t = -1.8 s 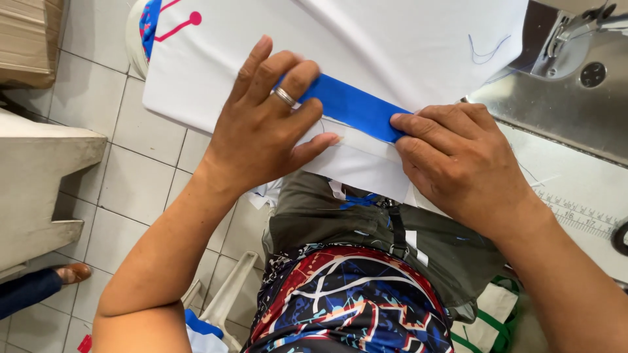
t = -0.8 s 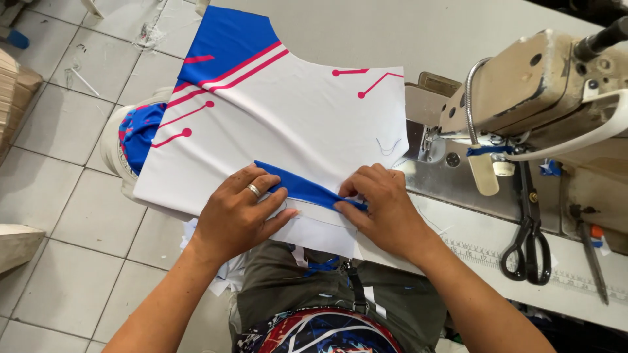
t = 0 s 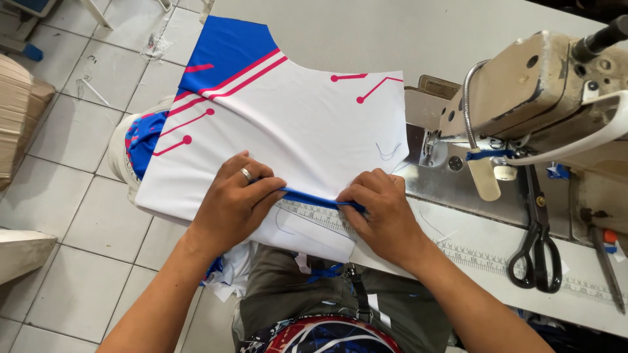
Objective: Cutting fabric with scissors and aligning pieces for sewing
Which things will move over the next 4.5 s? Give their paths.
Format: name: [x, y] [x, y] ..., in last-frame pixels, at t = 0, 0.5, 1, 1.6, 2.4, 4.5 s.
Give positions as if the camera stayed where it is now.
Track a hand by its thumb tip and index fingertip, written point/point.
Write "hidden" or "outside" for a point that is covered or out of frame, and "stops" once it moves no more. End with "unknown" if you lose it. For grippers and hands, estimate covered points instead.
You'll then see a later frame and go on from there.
white jersey with blue placket and pink trim: [280, 142] [278, 154] [288, 164] [292, 171] [292, 172] [302, 169]
left hand: [282, 189]/[283, 183] [268, 179]/[269, 190] [265, 176]/[273, 189] [270, 186]/[272, 178] [256, 188]/[256, 194] [249, 182]/[248, 157]
right hand: [344, 206]/[340, 203] [344, 194]/[341, 201] [329, 200]/[337, 206] [312, 203]/[306, 198] [305, 209]/[307, 201] [336, 212]/[335, 207]

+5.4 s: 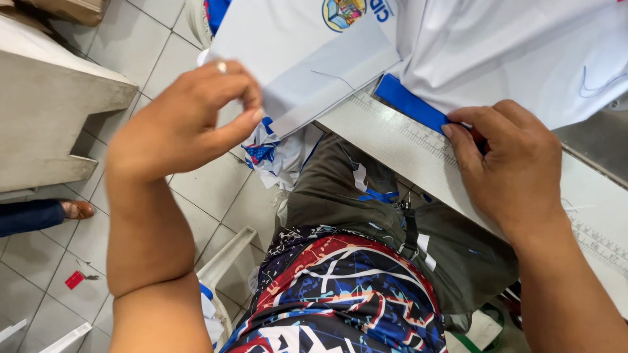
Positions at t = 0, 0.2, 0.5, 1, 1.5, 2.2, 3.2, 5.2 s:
white jersey with blue placket and pink trim: [422, 49] [407, 48] [421, 52] [423, 53] [417, 53] [427, 48] [436, 53] [424, 85]
left hand: [258, 114]/[249, 117] [302, 92]/[307, 75] [333, 79]/[331, 80] [340, 150]/[333, 134] [329, 86]/[301, 63] [323, 82]/[309, 81] [324, 109]/[311, 100] [432, 193]/[424, 124]
right hand: [449, 126]/[450, 118] [447, 124]/[446, 116] [449, 126]/[448, 118] [448, 125]/[450, 117] [448, 129]/[443, 116] [344, 104]/[344, 91] [379, 83]/[362, 82] [405, 15]/[417, 43]

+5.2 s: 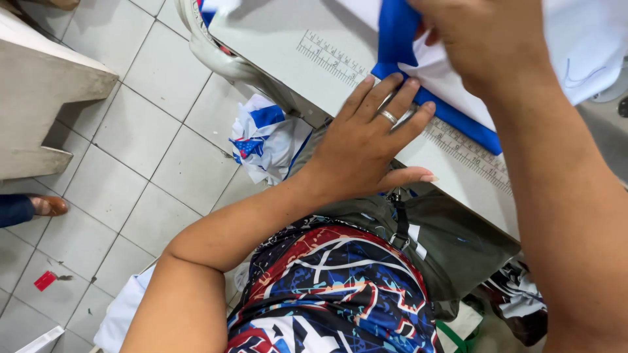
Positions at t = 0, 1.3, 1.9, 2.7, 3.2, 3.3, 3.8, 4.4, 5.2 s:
white jersey with blue placket and pink trim: [432, 69] [486, 46] [475, 42] [468, 43] [471, 60] [468, 67] [483, 79] [482, 79] [445, 71]
left hand: [435, 176]/[430, 108] [399, 67]/[432, 40] [386, 54]/[417, 24] [390, 60]/[410, 50] [397, 52]/[405, 62] [395, 50]/[405, 63] [395, 66]/[397, 74] [390, 87]/[385, 92] [400, 114]/[406, 36]
right hand: outside/[426, 27] [479, 57]/[496, 44] [464, 50]/[468, 53] [448, 80]/[454, 53] [490, 104]/[514, 71] [480, 126]/[509, 93] [477, 138]/[485, 122] [473, 139]/[473, 141] [462, 150]/[462, 151]

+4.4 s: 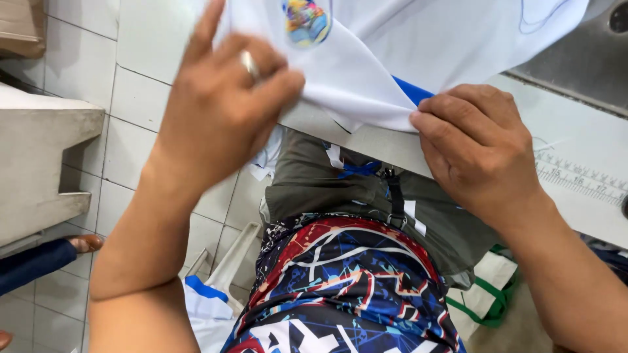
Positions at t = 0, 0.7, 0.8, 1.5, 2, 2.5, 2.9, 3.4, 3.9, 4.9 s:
white jersey with blue placket and pink trim: [402, 49] [365, 45] [361, 37] [347, 31] [340, 34] [335, 36] [341, 35] [345, 27] [303, 38] [337, 72]
left hand: [296, 87]/[291, 95] [330, 107]/[310, 15] [329, 110]/[314, 13] [321, 97]/[306, 10] [318, 98]/[286, 1] [297, 78]/outside [300, 69]/outside [393, 143]/[364, 81] [352, 129]/[319, 83] [268, 38]/[256, 47]
right hand: [419, 118]/[417, 122] [408, 133]/[408, 134] [409, 136]/[406, 133] [404, 111]/[403, 97] [425, 106]/[388, 101] [419, 111]/[389, 103] [414, 108]/[388, 102] [408, 117]/[386, 104] [275, 14]/[259, 18] outside

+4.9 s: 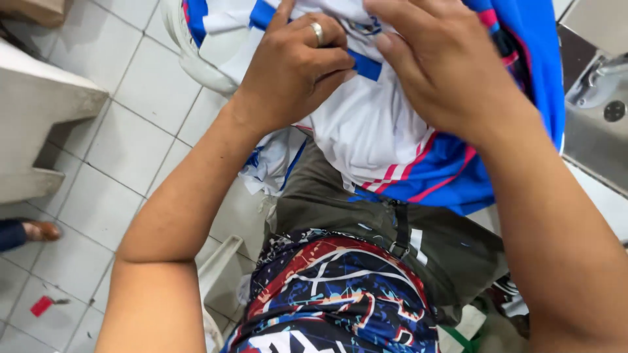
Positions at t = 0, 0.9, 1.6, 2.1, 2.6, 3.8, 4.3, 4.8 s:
white jersey with blue placket and pink trim: [402, 103] [412, 88] [409, 88] [412, 92] [424, 88] [422, 90] [431, 94] [402, 78]
left hand: [355, 64]/[341, 70] [377, 53]/[363, 59] [379, 48]/[366, 61] [380, 61]/[377, 68] [385, 59]/[379, 69] [407, 81]/[405, 82] [394, 77]/[401, 81] [316, 45]/[330, 42]
right hand: [398, 42]/[393, 11] [422, 84]/[424, 58] [407, 79]/[411, 50] [414, 89]/[422, 58] [419, 95]/[425, 75] [419, 91]/[417, 85] [496, 97]/[506, 80] [490, 73]/[570, 14]

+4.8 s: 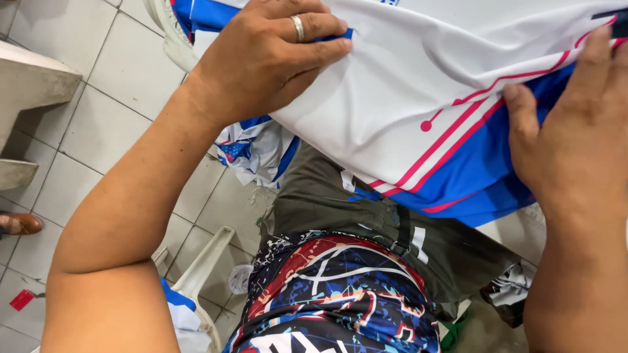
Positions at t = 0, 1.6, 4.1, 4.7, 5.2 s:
white jersey with blue placket and pink trim: [422, 88] [318, 41] [477, 64] [472, 73] [470, 73]
left hand: [331, 52]/[348, 49] [357, 37]/[381, 22] [584, 145]/[617, 132] [585, 138]/[586, 132] [574, 144]/[580, 128]

